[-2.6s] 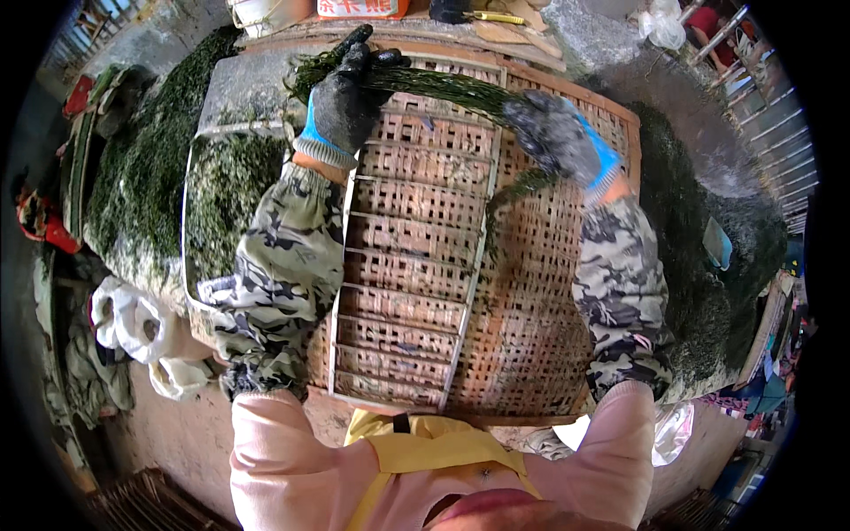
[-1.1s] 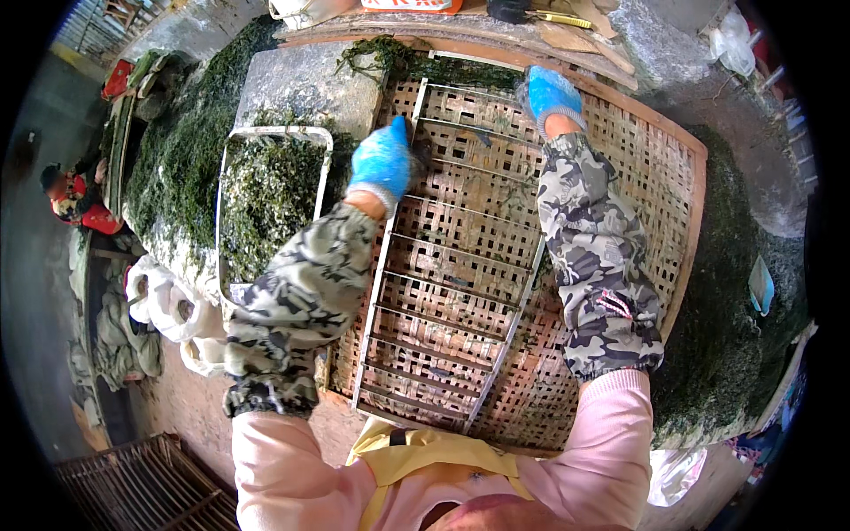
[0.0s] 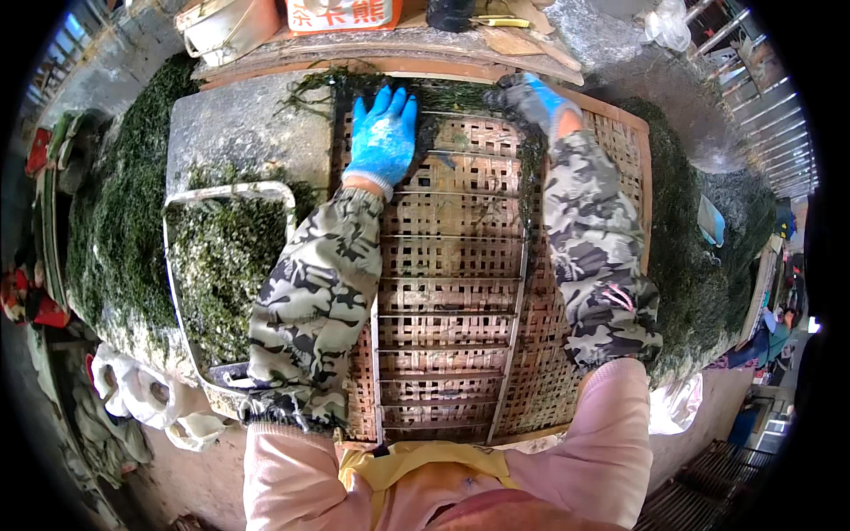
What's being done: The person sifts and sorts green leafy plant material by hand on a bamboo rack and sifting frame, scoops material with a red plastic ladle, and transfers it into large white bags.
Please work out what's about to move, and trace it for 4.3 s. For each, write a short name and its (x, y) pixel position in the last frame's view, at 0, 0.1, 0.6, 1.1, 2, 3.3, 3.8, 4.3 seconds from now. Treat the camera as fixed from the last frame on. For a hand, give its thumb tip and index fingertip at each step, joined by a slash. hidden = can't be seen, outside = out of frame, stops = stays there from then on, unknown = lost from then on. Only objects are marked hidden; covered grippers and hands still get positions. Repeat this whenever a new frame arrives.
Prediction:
bundle of long green seaweed strands: (445, 94) (454, 95) (463, 103) (438, 95) (444, 91) (438, 94) (425, 94) (431, 97)
left hand: (409, 123)/(412, 100) (408, 123)/(411, 100) (406, 124)/(407, 100) (406, 124)/(408, 101) (481, 100)/(477, 97) (327, 86)/(315, 62) (413, 133)/(412, 104) (350, 135)/(322, 119)
right hand: (505, 89)/(506, 89) (539, 85)/(528, 87) (614, 101)/(605, 98) (469, 92)/(461, 77) (496, 46)/(481, 37) (541, 81)/(532, 68) (456, 115)/(442, 87) (296, 182)/(278, 145)

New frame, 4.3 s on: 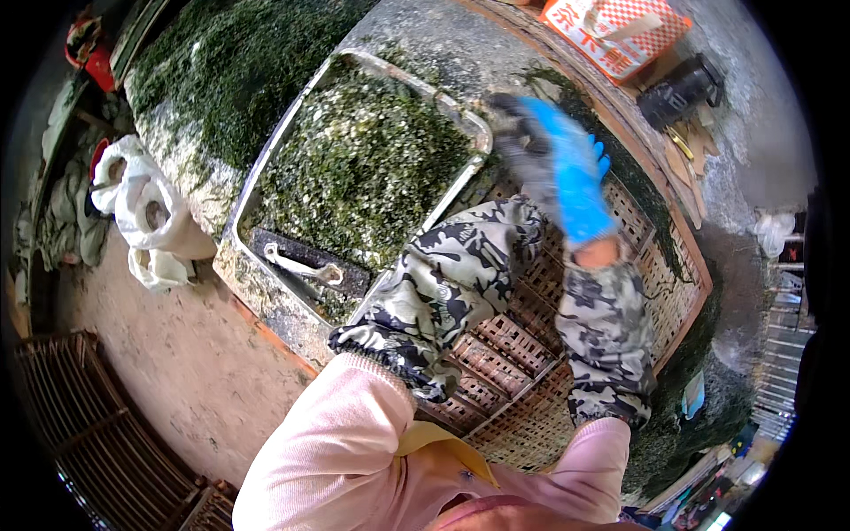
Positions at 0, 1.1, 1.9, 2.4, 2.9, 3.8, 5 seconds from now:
bundle of long green seaweed strands: (614, 157) (614, 157) (623, 163) (630, 172) (617, 152) (636, 183) (618, 161)
left hand: (556, 137)/(548, 108) (595, 217)/(599, 210) (603, 191)/(600, 155) (588, 145)/(595, 135) (584, 153)/(589, 141) (567, 154)/(576, 144) (629, 213)/(645, 202)
right hand: (508, 139)/(515, 99) (726, 133)/(713, 105) (646, 187)/(656, 178) (668, 185)/(669, 176) (624, 155)/(626, 141) (597, 147)/(605, 133) (659, 218)/(667, 201)

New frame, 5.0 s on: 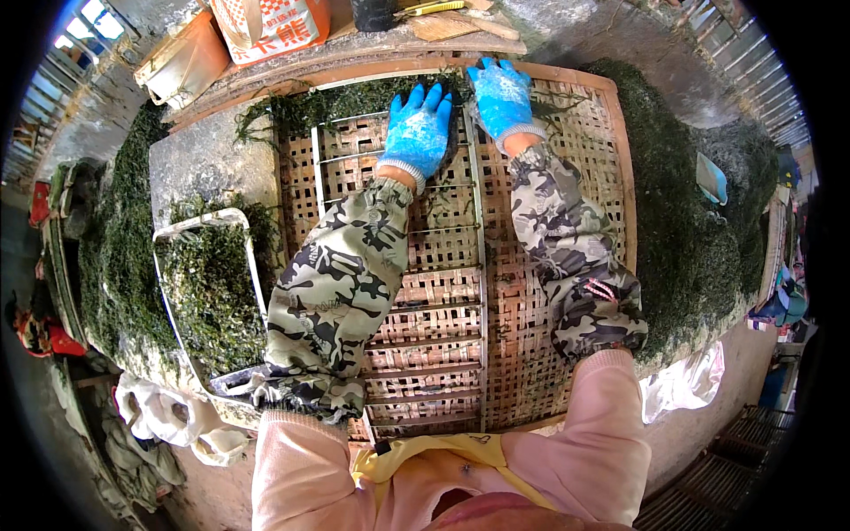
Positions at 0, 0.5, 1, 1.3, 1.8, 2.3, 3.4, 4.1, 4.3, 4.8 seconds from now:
bundle of long green seaweed strands: (382, 96) (344, 106) (348, 98) (337, 104) (332, 104) (392, 94) (372, 90) (387, 96) (379, 94) (395, 98)
left hand: (439, 119)/(446, 94) (442, 122)/(443, 102) (403, 130)/(402, 101) (288, 140)/(286, 107) (296, 111)/(304, 73) (307, 102)/(313, 86) (350, 140)/(352, 106) (357, 134)/(348, 102) (353, 134)/(344, 103) (388, 209)/(378, 180)
right hand: (480, 89)/(473, 68) (355, 41)/(357, 39) (421, 89)/(431, 82) (395, 91)/(398, 67) (359, 120)/(346, 91) (332, 130)/(334, 101) (376, 127)/(372, 104) (442, 105)/(440, 72) (424, 113)/(416, 88) (363, 131)/(369, 127)

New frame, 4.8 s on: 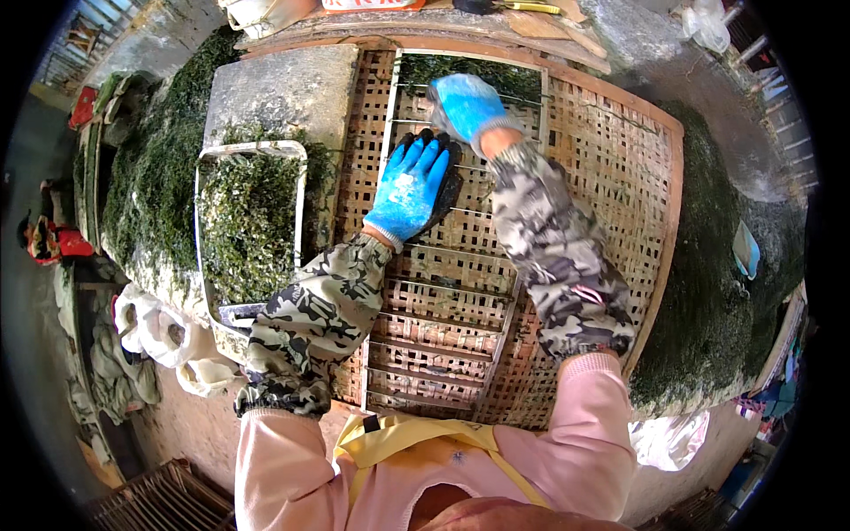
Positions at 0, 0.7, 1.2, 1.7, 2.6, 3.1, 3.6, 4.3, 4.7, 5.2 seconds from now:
black rectangular press with metal handle: (243, 316) (243, 316) (243, 316) (243, 316) (243, 316) (245, 317) (450, 9) (452, 73) stops
left hand: (443, 183)/(441, 153) (443, 182)/(443, 149) (445, 178)/(444, 151) (445, 177)/(447, 151) (465, 172)/(465, 149) (446, 170)/(449, 149) (464, 175)/(470, 150) (436, 174)/(444, 148) (420, 166)/(425, 139) (638, 344)/(657, 349)
right hand: (436, 104)/(442, 102) (410, 70)/(401, 56) (419, 55)/(407, 42) (432, 51)/(417, 40) (389, 42)/(388, 45) (246, 308)/(240, 301) outside (454, 62)/(448, 53) (489, 218)/(505, 174) (627, 385)/(638, 355)

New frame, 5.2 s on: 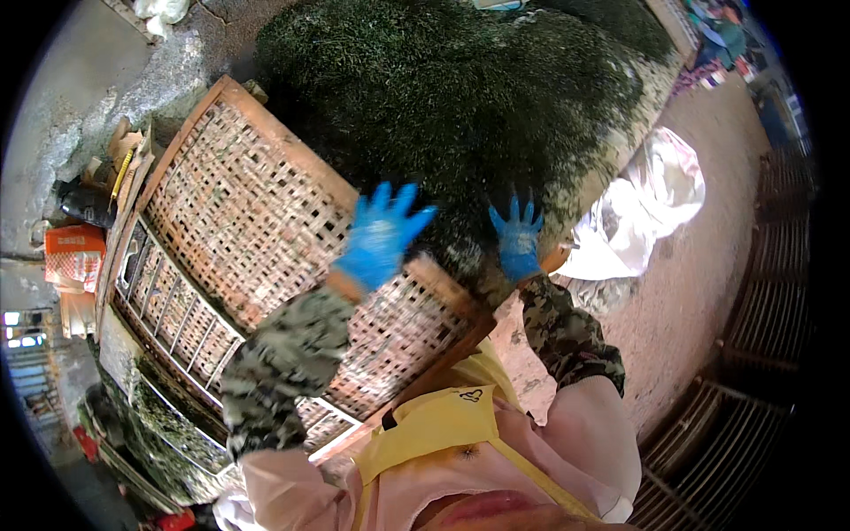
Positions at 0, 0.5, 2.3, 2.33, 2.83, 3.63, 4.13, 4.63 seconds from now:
bundle of long green seaweed strands: hidden hidden (494, 5) (497, 2) (473, 25) (480, 68) (472, 110) (464, 92)
left hand: (400, 230)/(431, 204) (440, 141)/(455, 104) unknown
right hand: (514, 234)/(488, 203) (479, 149)/(477, 110) (439, 118)/(441, 88) (444, 140)/(445, 112) (565, 25)/(522, 12) (526, 25)/outside (508, 18)/(479, 14) (473, 10)/(449, 19)

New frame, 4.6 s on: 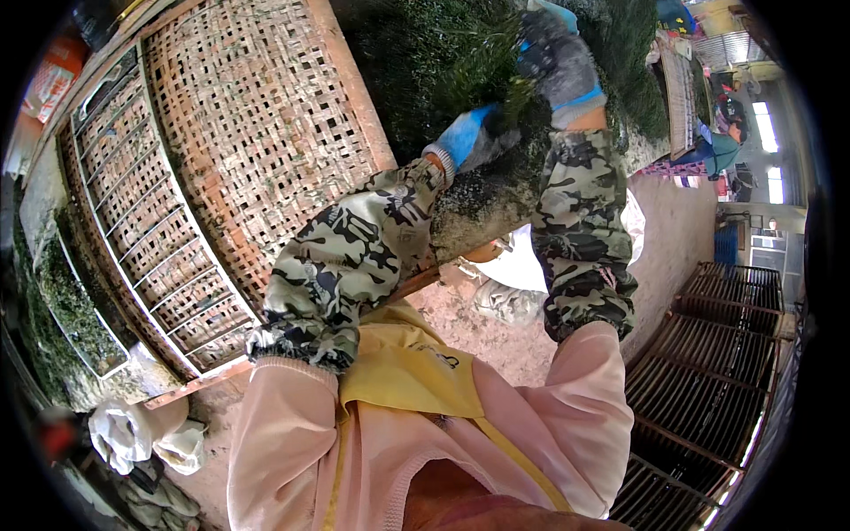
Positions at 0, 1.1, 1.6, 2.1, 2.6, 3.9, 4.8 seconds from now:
bundle of long green seaweed strands: (494, 66) (513, 166) (663, 166) (650, 101) (472, 68) (116, 110) (105, 125)
left hand: (488, 130)/(486, 115) (442, 148)/(441, 150) (447, 156)/(441, 161) (451, 144)/(477, 104) (454, 105)/(470, 104) (84, 140)/(83, 122) (100, 151)/(93, 132)
right hand: (544, 18)/(525, 14) (550, 139)/(545, 138) (711, 167)/(710, 149) (693, 82)/(682, 62) (517, 59)/(494, 53) (162, 49)/(161, 57) (156, 46)/(150, 45)

